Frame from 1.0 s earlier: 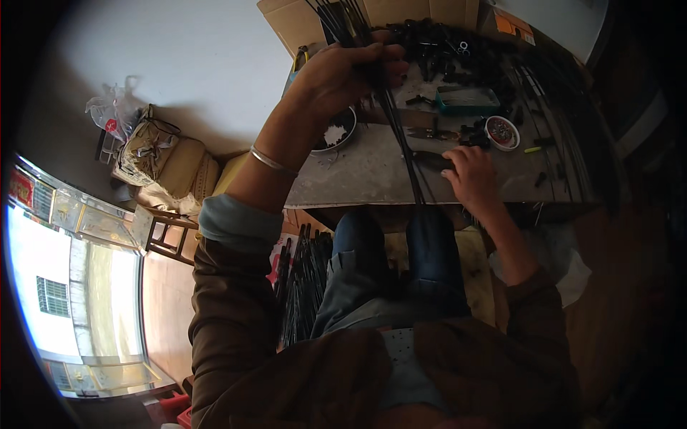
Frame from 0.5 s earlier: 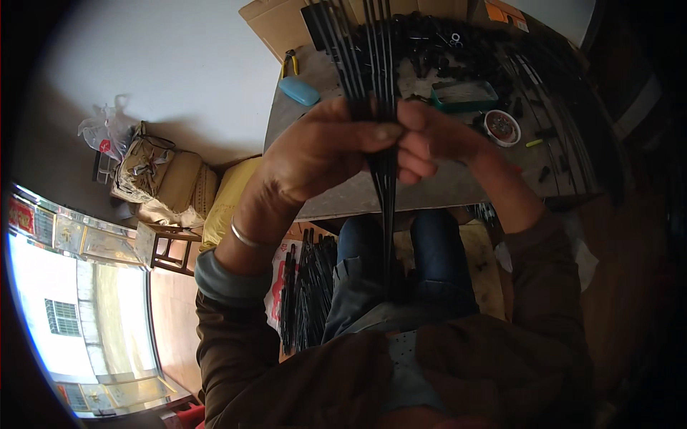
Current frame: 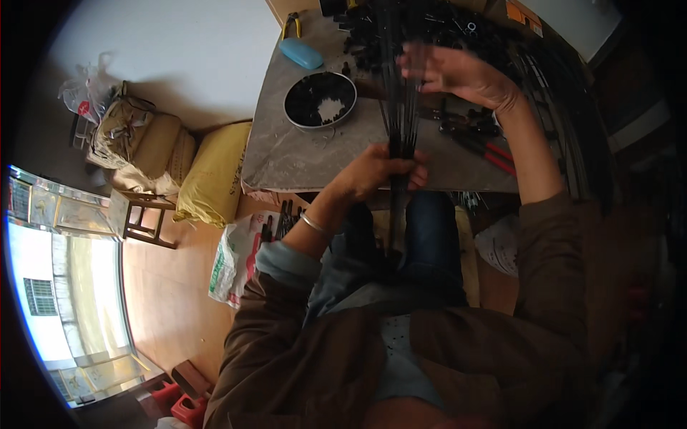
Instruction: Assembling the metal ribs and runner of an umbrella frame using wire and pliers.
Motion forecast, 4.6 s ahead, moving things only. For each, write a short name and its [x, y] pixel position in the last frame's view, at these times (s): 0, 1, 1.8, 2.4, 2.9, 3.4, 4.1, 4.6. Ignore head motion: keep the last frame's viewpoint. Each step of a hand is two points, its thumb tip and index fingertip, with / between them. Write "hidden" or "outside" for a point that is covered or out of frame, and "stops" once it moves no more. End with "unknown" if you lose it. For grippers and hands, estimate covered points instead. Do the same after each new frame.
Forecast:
bundle of black metal umbrella ribs: [401, 134] [411, 143] [413, 137] [414, 135] [415, 136] [424, 144] [424, 159] [432, 141]
left hand: [413, 164]/[423, 159] [432, 123]/[441, 101] [435, 113]/[441, 103] [434, 112]/[442, 103] [437, 112]/[446, 104] [450, 123]/[459, 111] [454, 158]/[452, 136] [429, 196]/[424, 138]
right hand: [431, 79]/[405, 50] [418, 141]/[406, 129] [484, 70]/[483, 68] [480, 120]/[467, 99] [482, 116]/[469, 99] [485, 110]/[475, 99] [439, 112]/[434, 90] [486, 49]/[481, 47]

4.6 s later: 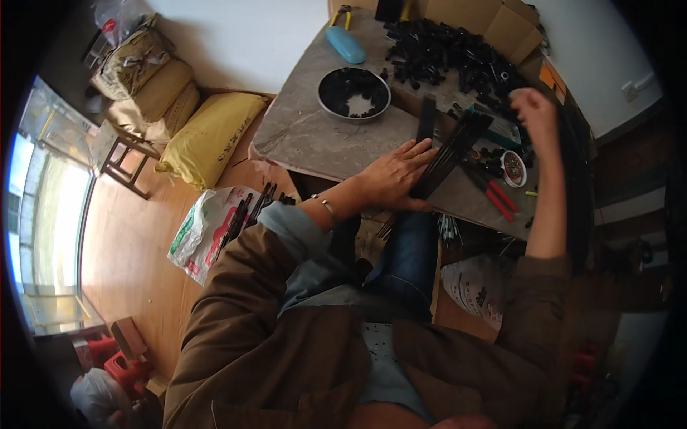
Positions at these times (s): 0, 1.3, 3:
bundle of black metal umbrella ribs: [440, 163] [442, 186] hidden
right hand: [513, 98]/[508, 95] [455, 115]/[451, 110] [458, 118]/[457, 112]

